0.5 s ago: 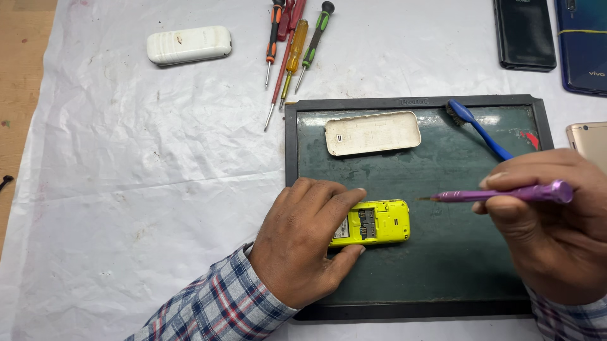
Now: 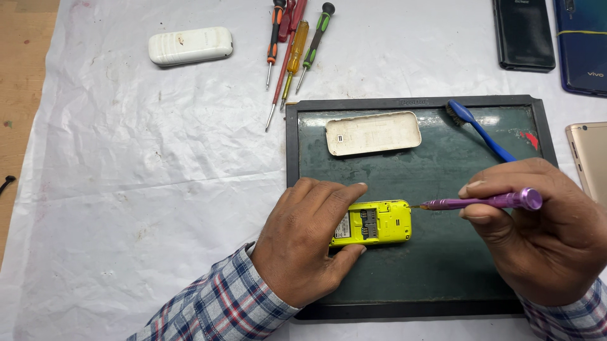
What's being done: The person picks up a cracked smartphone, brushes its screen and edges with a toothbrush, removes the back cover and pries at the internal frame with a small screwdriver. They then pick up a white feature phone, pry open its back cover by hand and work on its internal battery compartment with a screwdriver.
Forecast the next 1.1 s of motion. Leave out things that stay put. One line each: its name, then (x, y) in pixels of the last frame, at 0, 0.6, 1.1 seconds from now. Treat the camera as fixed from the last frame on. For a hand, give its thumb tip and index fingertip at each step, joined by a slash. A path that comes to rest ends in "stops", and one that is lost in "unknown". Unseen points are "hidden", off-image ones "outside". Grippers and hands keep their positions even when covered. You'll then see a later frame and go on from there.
purple precision screwdriver: (482, 203) (468, 200) (492, 202)
right hand: (469, 212)/(478, 187) (477, 206)/(472, 179) (494, 208)/(491, 177)

